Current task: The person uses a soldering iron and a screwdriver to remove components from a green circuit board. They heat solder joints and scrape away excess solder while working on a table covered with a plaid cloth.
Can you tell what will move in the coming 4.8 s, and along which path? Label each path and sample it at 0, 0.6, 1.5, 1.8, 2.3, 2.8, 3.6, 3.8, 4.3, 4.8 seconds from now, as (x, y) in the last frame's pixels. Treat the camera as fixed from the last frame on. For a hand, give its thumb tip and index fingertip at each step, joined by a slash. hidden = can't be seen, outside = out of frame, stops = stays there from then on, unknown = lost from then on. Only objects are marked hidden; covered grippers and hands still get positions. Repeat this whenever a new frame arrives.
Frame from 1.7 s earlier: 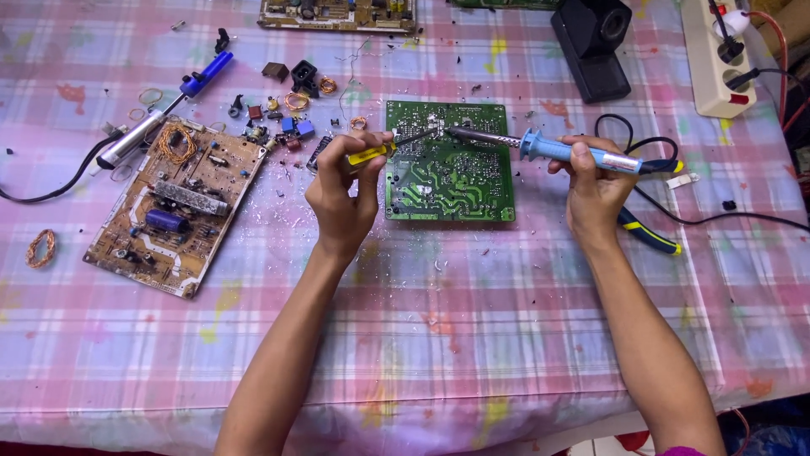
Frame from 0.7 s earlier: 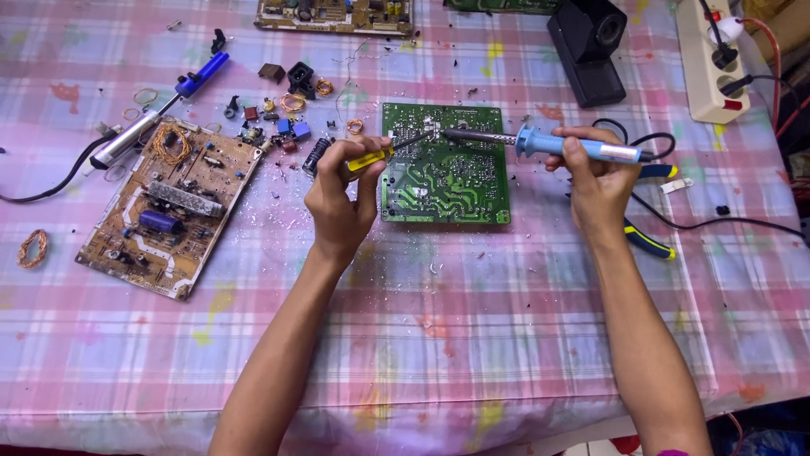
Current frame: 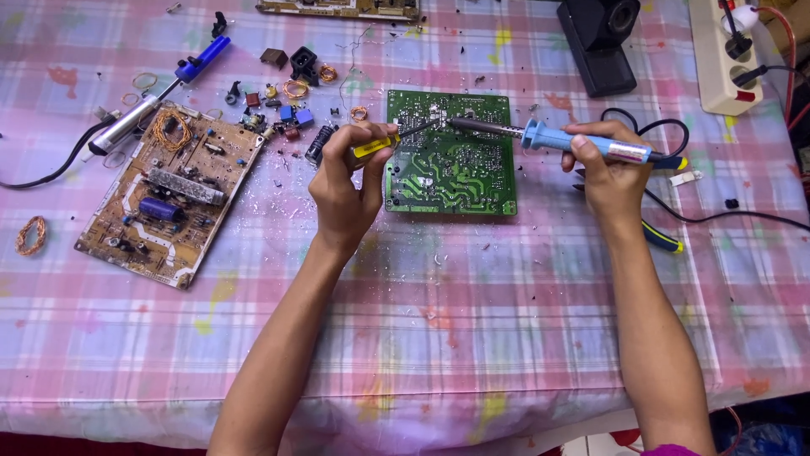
light blue soldering iron: (543, 136) (545, 130) (549, 127) (551, 126) (556, 126) (551, 123) (492, 173) (502, 165) (534, 140) (548, 130)
left hand: (386, 147)/(369, 133) (385, 145)/(368, 132) (384, 147)/(367, 131) (381, 145)/(363, 130) (383, 144)/(364, 128) (379, 144)/(363, 128) (395, 157)/(378, 145) (396, 158)/(379, 146) stops
right hand: (572, 134)/(565, 133) (575, 124)/(573, 123) (583, 118)/(578, 127) (585, 119)/(582, 124) (593, 118)/(592, 125) (588, 116)/(583, 122) (494, 201)/(495, 187) (513, 187)/(517, 176) (570, 138)/(561, 137) (586, 123)/(576, 128)

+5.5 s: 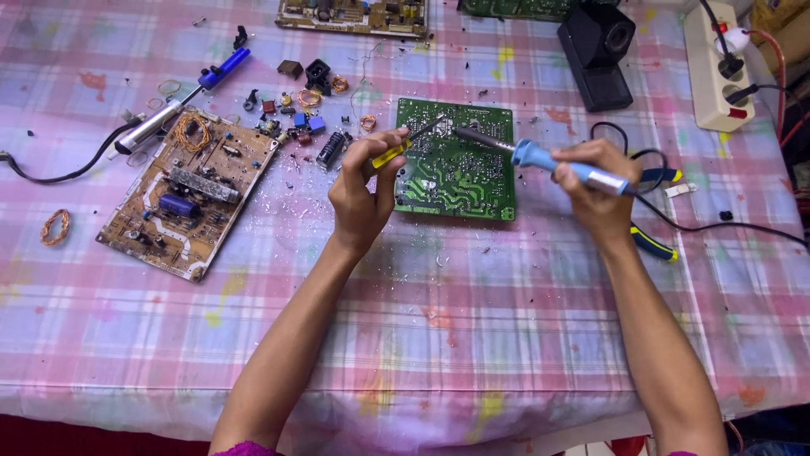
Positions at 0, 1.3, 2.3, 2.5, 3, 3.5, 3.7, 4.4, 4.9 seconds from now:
light blue soldering iron: (533, 155) (553, 135) (547, 101) (530, 87) (556, 132) stops
right hand: (556, 163)/(556, 158) (586, 128)/(585, 137) (579, 77)/(574, 84) (563, 56)/(556, 60) (591, 122)/(587, 131) (591, 126)/(584, 132) (590, 126)/(585, 133) (587, 123)/(581, 129) (592, 128)/(587, 136)

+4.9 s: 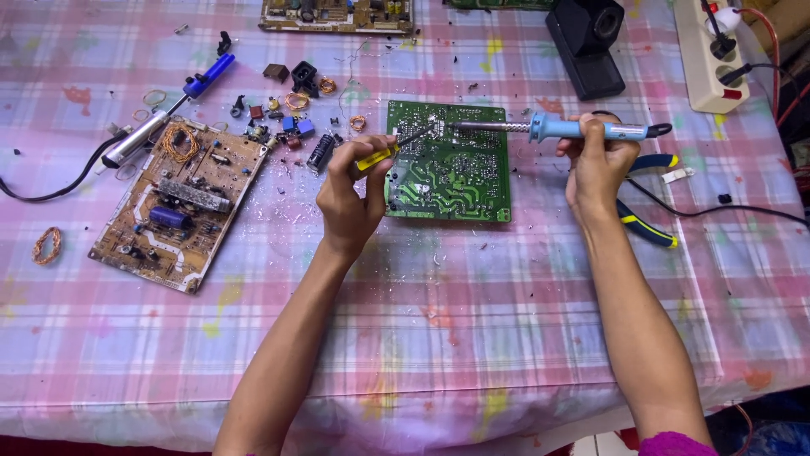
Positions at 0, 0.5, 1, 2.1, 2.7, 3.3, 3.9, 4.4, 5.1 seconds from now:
right hand: (584, 118)/(579, 126) (581, 115)/(578, 124) (581, 116)/(578, 124) (576, 104)/(577, 109) stops

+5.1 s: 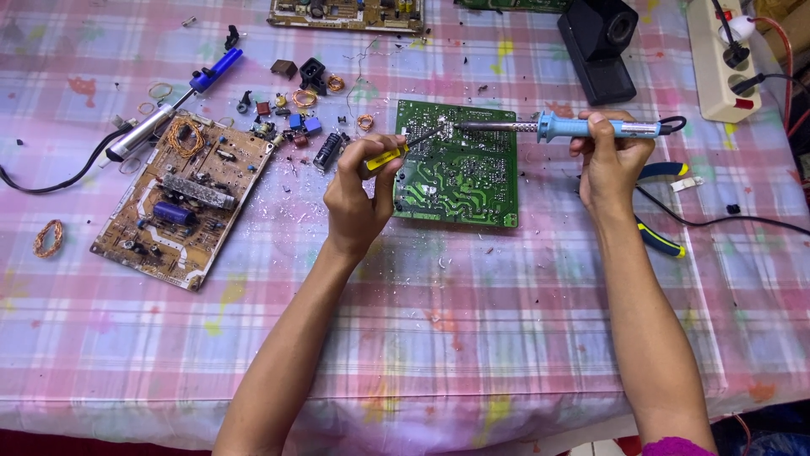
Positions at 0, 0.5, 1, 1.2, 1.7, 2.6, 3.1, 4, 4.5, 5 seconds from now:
light blue soldering iron: (557, 125) (556, 126) (556, 126) (555, 120) (551, 123) (560, 129) (561, 128) (515, 45) (496, 33) (493, 30)
right hand: (592, 114)/(591, 122) (593, 112)/(590, 122) (592, 113)/(590, 122) (590, 104)/(587, 113) (583, 109)/(576, 114) (598, 116)/(590, 123) (599, 116)/(592, 122) (526, 5)/(526, 15) (499, 21)/(499, 7) (494, 27)/(499, 12)

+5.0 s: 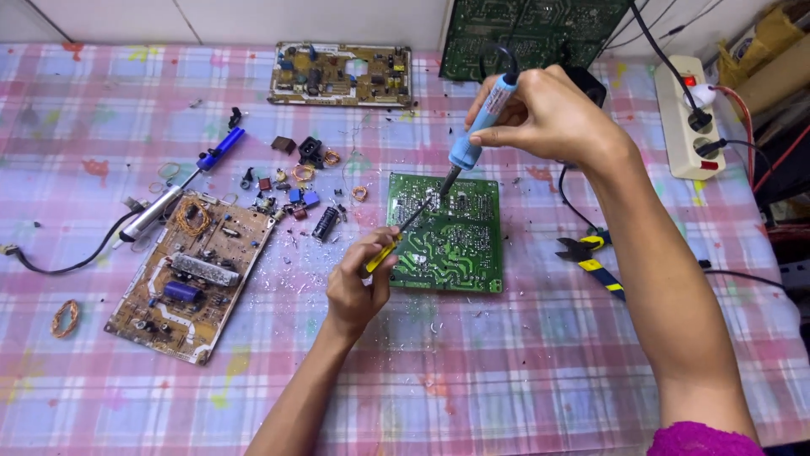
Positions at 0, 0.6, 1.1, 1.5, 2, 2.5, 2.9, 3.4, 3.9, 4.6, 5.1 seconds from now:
light blue soldering iron: (470, 143) (468, 142) (469, 146) (468, 146) (470, 147) (461, 147) (462, 149) (531, 133) (557, 193) (538, 202) (537, 202)
left hand: (394, 258)/(379, 247) (390, 257)/(377, 248) (391, 257)/(377, 248) (390, 257)/(377, 248) (390, 258)/(377, 248) (391, 257)/(377, 248) (390, 258)/(376, 246) (399, 262)/(388, 253) (409, 263)/(396, 253) (394, 259)/(380, 253) (394, 263)/(380, 255)
right hand: (470, 141)/(474, 128) (463, 133)/(479, 131) (465, 143)/(475, 133) (463, 144)/(474, 132) (466, 146)/(477, 133) (455, 143)/(467, 133) (459, 140)/(467, 131) (542, 111)/(553, 108) (593, 187)/(597, 197) (567, 193)/(570, 198) (564, 193)/(570, 198)

